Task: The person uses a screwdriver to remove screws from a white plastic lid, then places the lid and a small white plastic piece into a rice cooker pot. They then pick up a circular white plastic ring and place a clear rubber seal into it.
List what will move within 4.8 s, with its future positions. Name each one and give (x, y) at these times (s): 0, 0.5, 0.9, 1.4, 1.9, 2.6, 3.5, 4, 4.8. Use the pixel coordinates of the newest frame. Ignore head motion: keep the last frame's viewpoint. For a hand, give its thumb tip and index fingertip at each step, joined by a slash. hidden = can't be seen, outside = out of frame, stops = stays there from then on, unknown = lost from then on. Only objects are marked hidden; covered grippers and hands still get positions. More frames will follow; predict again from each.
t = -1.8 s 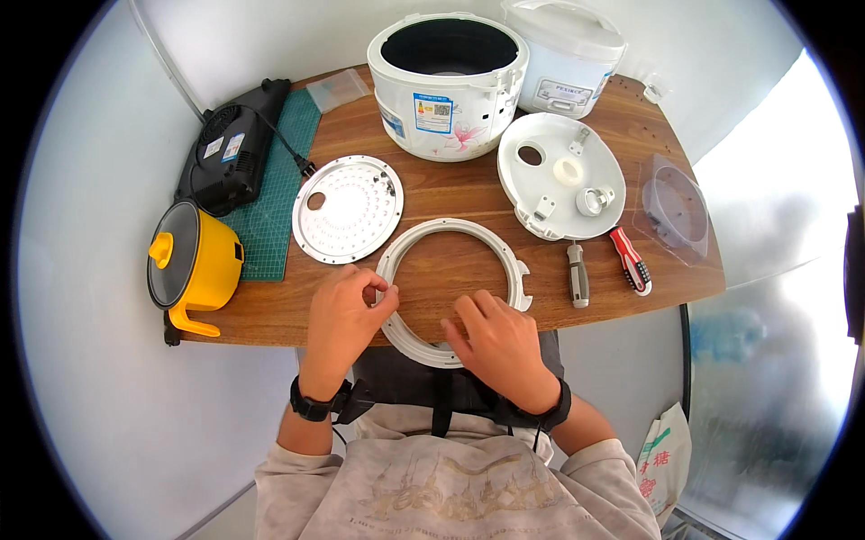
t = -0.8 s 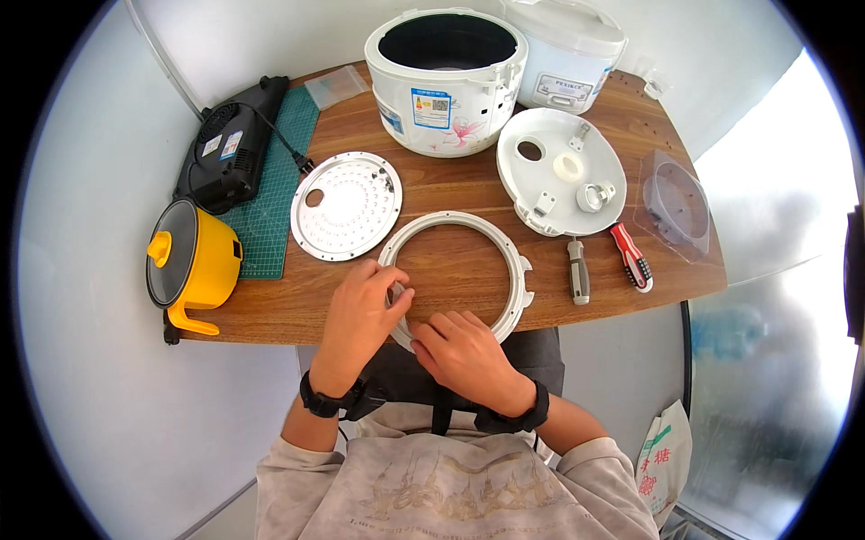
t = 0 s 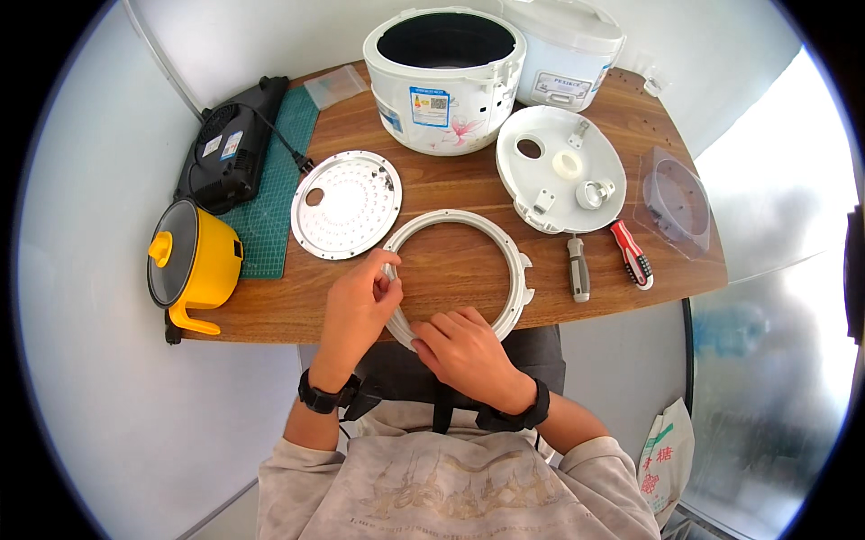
white plastic ring: (453, 281) (456, 272) (460, 263) (464, 261) (461, 263) stops
clear rubber seal: (451, 281) (454, 272) (460, 263) (464, 261) (461, 262) stops
left hand: (397, 286)/(395, 268) (392, 282)/(391, 264) (407, 288)/(414, 275) (409, 290)/(413, 284) (407, 290)/(411, 286) (400, 289)/(412, 283) (408, 291)/(409, 292) (412, 287)/(413, 283) (402, 294)/(405, 296)
right hand: (420, 346)/(418, 333) (431, 336)/(428, 325) (450, 326)/(444, 314) (451, 325)/(446, 312) (448, 327)/(449, 316) (442, 322)/(449, 314) (442, 323)/(446, 312) (443, 328)/(446, 317) (447, 315)/(448, 313)

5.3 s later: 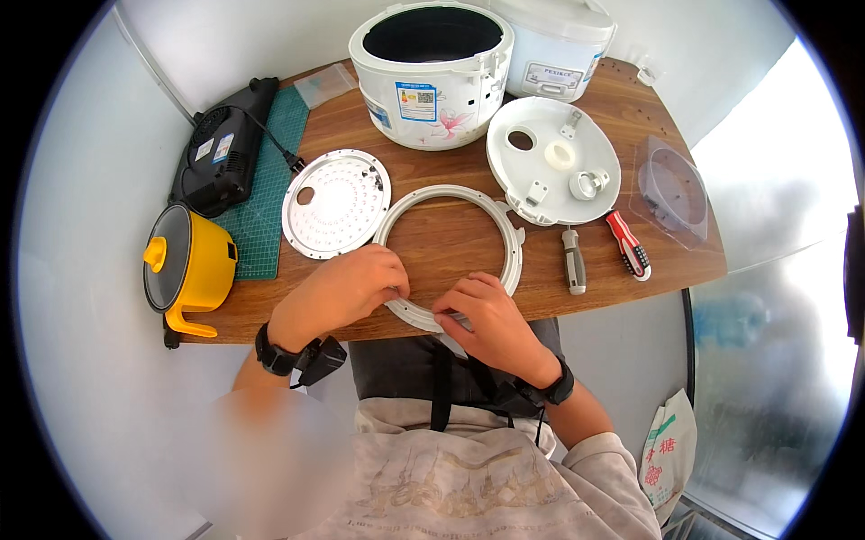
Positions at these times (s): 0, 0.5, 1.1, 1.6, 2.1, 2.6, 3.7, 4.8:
white plastic ring: (447, 259) (444, 262) (457, 271) (457, 273) (456, 274) (456, 275) (458, 273) (464, 272)
clear rubber seal: (447, 258) (444, 260) (457, 270) (458, 272) (456, 274) (456, 274) (458, 273) (464, 271)
left hand: (395, 298)/(398, 294) (388, 318)/(397, 305) (393, 271)/(389, 258) (399, 263)/(388, 242) (404, 250)/(386, 240) (422, 223)/(405, 220) (455, 349)/(459, 336) (397, 282)/(397, 259)
right hand: (442, 319)/(442, 312) (485, 302)/(486, 284) (518, 276)/(528, 246) (520, 269)/(529, 248) (517, 264)/(526, 250) (518, 258)/(528, 258) (497, 312)/(499, 312) (474, 304)/(492, 311)

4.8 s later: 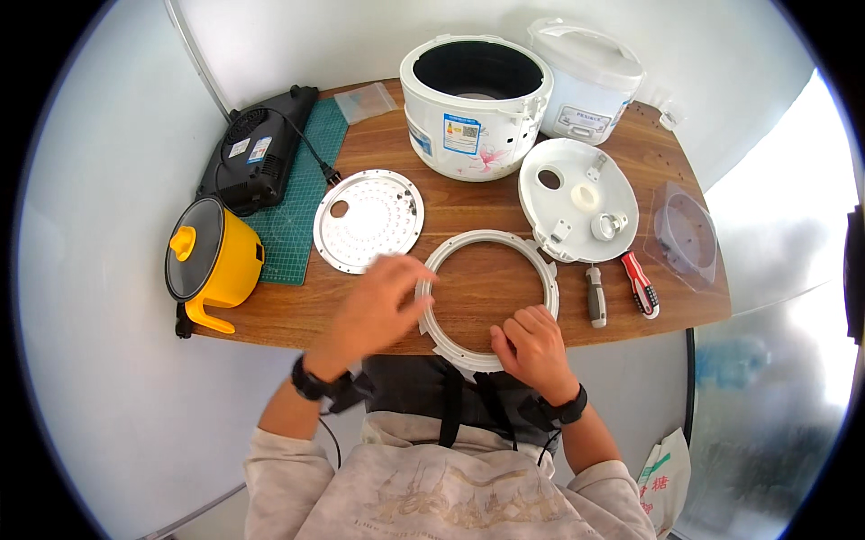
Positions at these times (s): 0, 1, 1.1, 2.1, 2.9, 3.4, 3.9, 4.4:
dimpled metal inner lid plate: (368, 221) (357, 235) (358, 238) (352, 232) (440, 285) (477, 295) stops
left hand: (423, 303)/(425, 281) (309, 241)/(303, 228) (310, 242)/(305, 230) (297, 236)/(300, 224) (376, 264)/(383, 246) (416, 277)/(418, 258) (421, 281)/(421, 256) (420, 286)/(421, 255)
right hand: (493, 330)/(509, 338) (487, 327)/(502, 337) (487, 327)/(501, 337) (487, 326)/(502, 336) (519, 325)/(526, 296) (531, 323)/(541, 289) (536, 321)/(547, 284) (538, 322)/(547, 287)

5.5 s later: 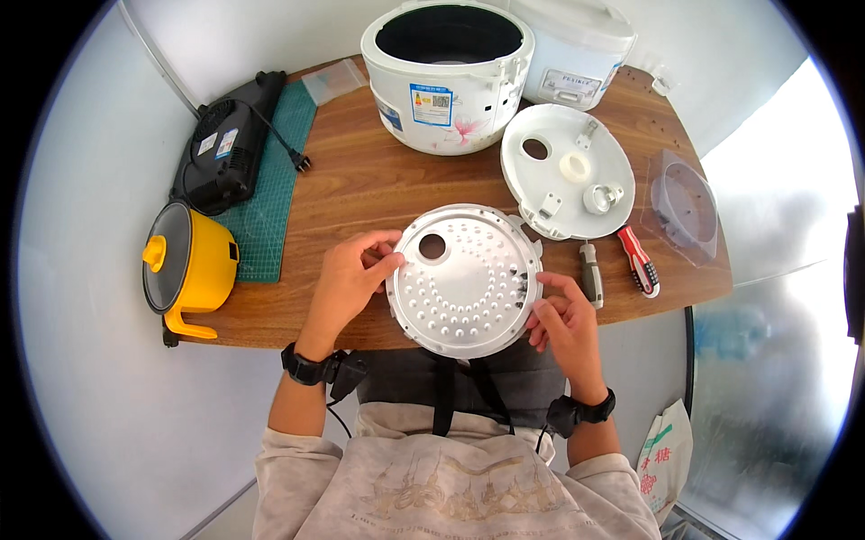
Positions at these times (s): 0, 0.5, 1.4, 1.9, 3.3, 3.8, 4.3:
white plastic ring: (465, 282) (465, 282) (465, 282) (465, 281) (452, 276) (431, 267) (430, 266)
dimpled metal inner lid plate: (464, 279) (464, 278) (464, 278) (465, 275) (453, 271) (431, 263) (429, 263)
left hand: (401, 259)/(400, 236) (400, 253)/(400, 235) (399, 246)/(402, 226) (398, 235)/(401, 223) (385, 252)/(387, 241) (370, 257)/(374, 231) (462, 285)/(477, 272)
right hand: (538, 302)/(537, 280) (539, 302)/(537, 277) (533, 305)/(536, 285) (529, 306)/(533, 290) (503, 316)/(504, 304) (488, 316)/(478, 295) (568, 307)/(567, 291)

